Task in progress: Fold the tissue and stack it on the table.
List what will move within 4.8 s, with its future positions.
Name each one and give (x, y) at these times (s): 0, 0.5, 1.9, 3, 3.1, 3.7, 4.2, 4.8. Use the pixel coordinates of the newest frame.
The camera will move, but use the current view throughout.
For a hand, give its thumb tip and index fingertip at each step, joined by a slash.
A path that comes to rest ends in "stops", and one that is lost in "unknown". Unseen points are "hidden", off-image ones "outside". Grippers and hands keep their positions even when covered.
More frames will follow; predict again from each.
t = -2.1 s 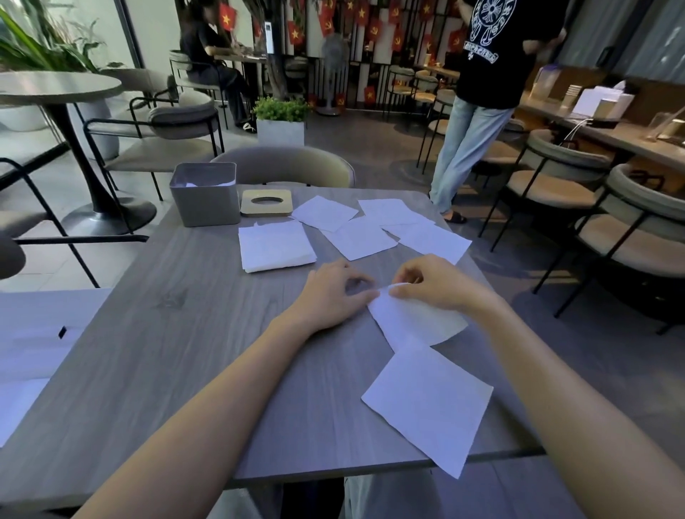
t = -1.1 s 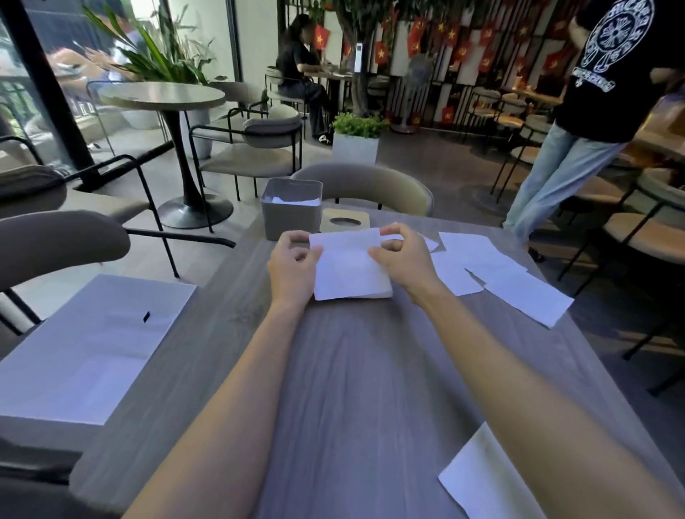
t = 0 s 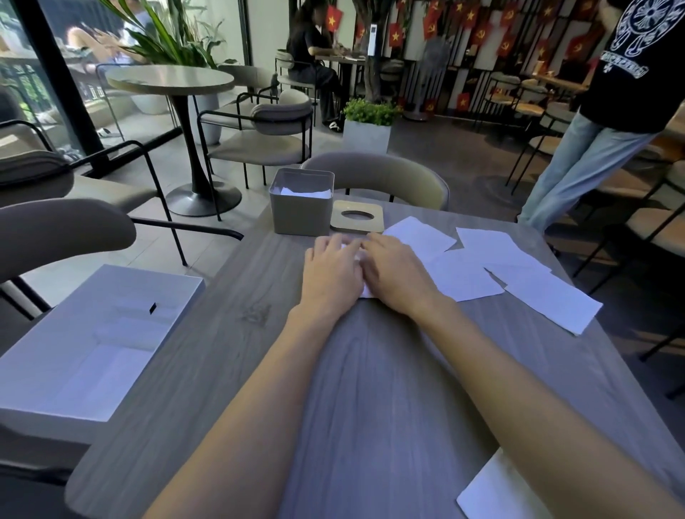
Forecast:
white tissue sheet: (501, 494) (501, 494) (535, 480) (381, 274) (382, 281) (409, 311) stops
left hand: (354, 260)/(358, 246) (344, 271)/(328, 250) (514, 450)/(494, 413) (330, 238)/(346, 238) (328, 252)/(331, 253) (360, 263)/(352, 267) (387, 262)/(377, 255) (429, 293)/(443, 294)
right hand: (366, 258)/(365, 258) (368, 275)/(392, 251) (512, 417)/(517, 416) (396, 250)/(386, 245) (395, 252)/(386, 250) (362, 277)/(364, 260) (436, 290)/(429, 287) (461, 307)/(454, 304)

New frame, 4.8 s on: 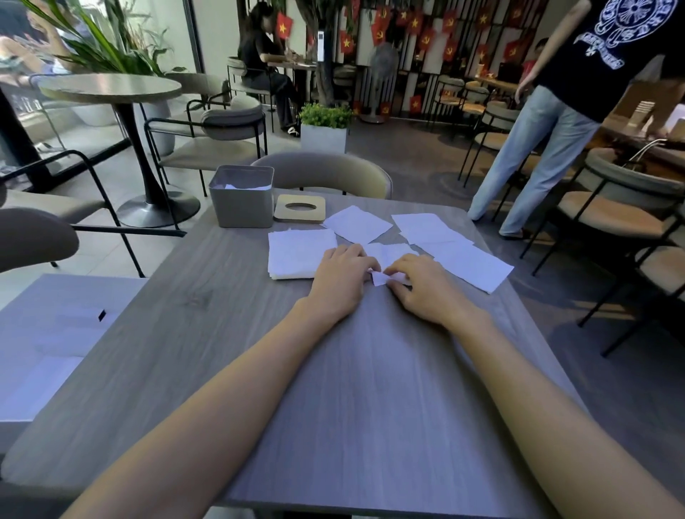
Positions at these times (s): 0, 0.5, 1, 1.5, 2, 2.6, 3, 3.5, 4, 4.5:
white tissue sheet: (390, 261) (376, 245) (310, 244) (305, 252) (309, 252) (309, 252) (309, 252) (309, 252) hidden hidden
white tissue sheet: (356, 224) (356, 224) (356, 224) (356, 224) (356, 224) (356, 224) (351, 221) (341, 213) (293, 240) (304, 250)
left hand: (363, 269)/(376, 268) (358, 231)/(345, 252) (281, 240)/(275, 248) (274, 246)/(281, 250) (300, 247)/(304, 236) (283, 245)/(287, 232) (319, 269)/(323, 254) (288, 231)/(285, 211) (273, 228)/(269, 220) (279, 246)/(284, 234)
right hand: (391, 278)/(387, 276) (400, 233)/(394, 224) (339, 222)/(336, 214) (328, 239)/(327, 235) (311, 243)/(313, 243) (349, 245)/(359, 258) (367, 239)/(363, 242) (358, 192)/(354, 198) (333, 218)/(330, 219) (328, 232)/(330, 220)

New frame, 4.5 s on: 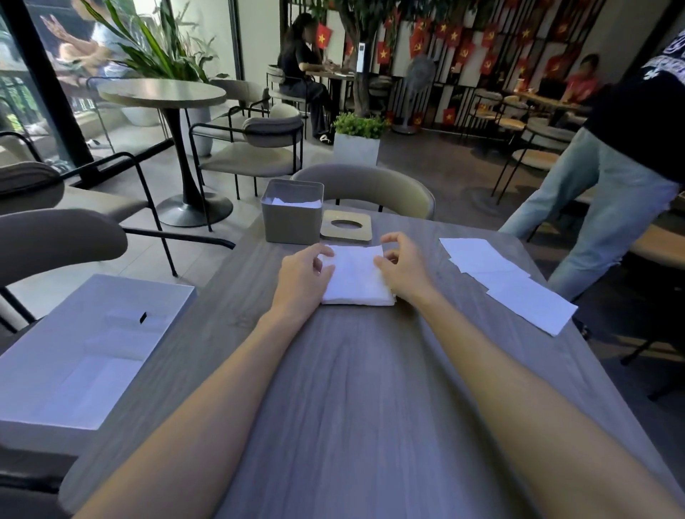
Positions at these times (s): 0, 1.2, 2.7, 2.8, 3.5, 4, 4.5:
white tissue sheet: (532, 303) (532, 303) (356, 272) (355, 276) (362, 285) stops
left hand: (328, 267)/(334, 255) (430, 295)/(427, 273) (330, 263)/(316, 278) (332, 266)/(326, 272) (344, 265)/(344, 255) (339, 267)/(330, 256) (469, 298)/(475, 280)
right hand: (378, 256)/(381, 243) (445, 287)/(442, 275) (382, 254)/(389, 241) (381, 255)/(387, 243) (359, 255)/(357, 263) (382, 277)/(390, 288) (485, 292)/(481, 302)

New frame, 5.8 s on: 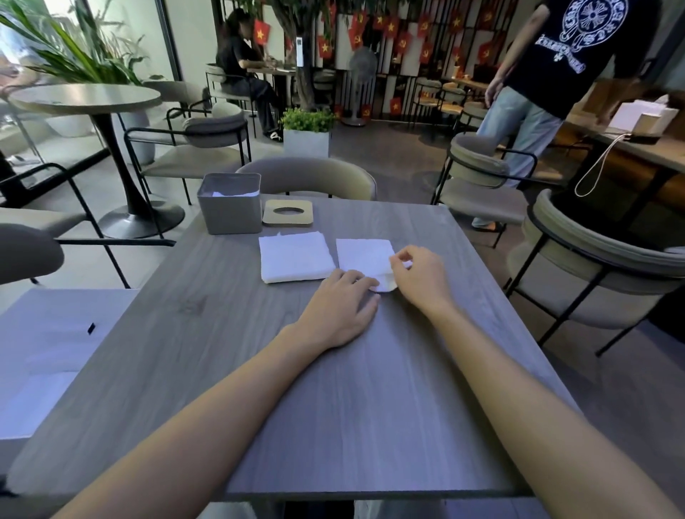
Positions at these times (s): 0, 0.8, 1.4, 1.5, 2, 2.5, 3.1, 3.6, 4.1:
white tissue sheet: (367, 262) (364, 218) (281, 228) (276, 234) (284, 251) (283, 251) (283, 251) (283, 251) hidden
white tissue sheet: (429, 244) (429, 244) (429, 244) (429, 244) (429, 244) (429, 244) (385, 271) (333, 232) (300, 256)
left hand: (374, 297)/(373, 288) (344, 250)/(355, 247) (272, 228)/(259, 218) (269, 231)/(255, 219) (277, 247)/(272, 238) (346, 247)/(342, 246) (367, 266)/(364, 246) (308, 225)/(302, 242) (281, 261)/(259, 258)
right hand: (397, 258)/(396, 264) (375, 212)/(366, 212) (331, 215)/(319, 211) (328, 229)/(319, 226) (328, 261)/(322, 263) (379, 251)/(375, 256) (405, 267)/(402, 264) (349, 218)/(349, 201) (318, 244)/(330, 236)

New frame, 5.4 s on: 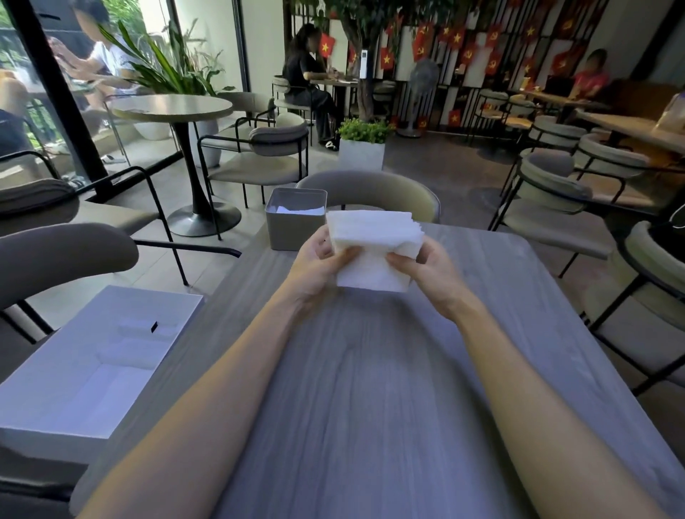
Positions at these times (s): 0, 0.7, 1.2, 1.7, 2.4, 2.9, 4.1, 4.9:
stack of white tissues: (374, 250) (370, 258) (366, 257) (353, 246) (365, 261) (364, 271) (372, 269) (367, 266)
left hand: (359, 252)/(354, 231) (365, 254)/(357, 237) (360, 248)/(348, 233) (336, 232)/(338, 229) (360, 247)/(357, 239) (361, 243)/(352, 238) (360, 237)/(349, 231) (360, 246)/(352, 238)
right hand: (390, 259)/(388, 242) (394, 274)/(387, 241) (389, 263)/(381, 239) (370, 264)/(376, 255) (385, 246)/(381, 241) (383, 247)/(385, 243) (372, 256)/(372, 257) (370, 254)/(380, 242)

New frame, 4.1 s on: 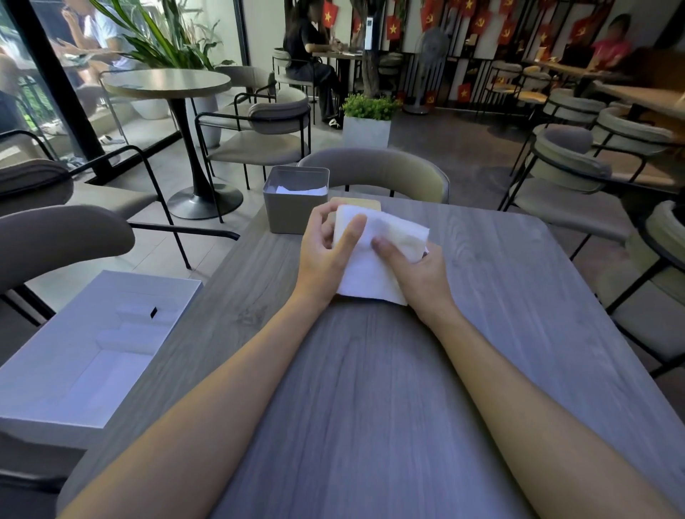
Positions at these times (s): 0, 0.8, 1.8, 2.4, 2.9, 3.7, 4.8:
left hand: (364, 219)/(353, 213) (365, 229)/(356, 220) (365, 225)/(356, 227) (364, 227)/(365, 235) (358, 222)/(361, 245) (345, 213)/(338, 247) (373, 236)/(358, 222)
right hand: (378, 240)/(377, 241) (375, 238)/(386, 225) (382, 233)/(383, 242) (395, 226)/(389, 236) (405, 224)/(397, 243) (375, 237)/(389, 230) (381, 240)/(378, 249)

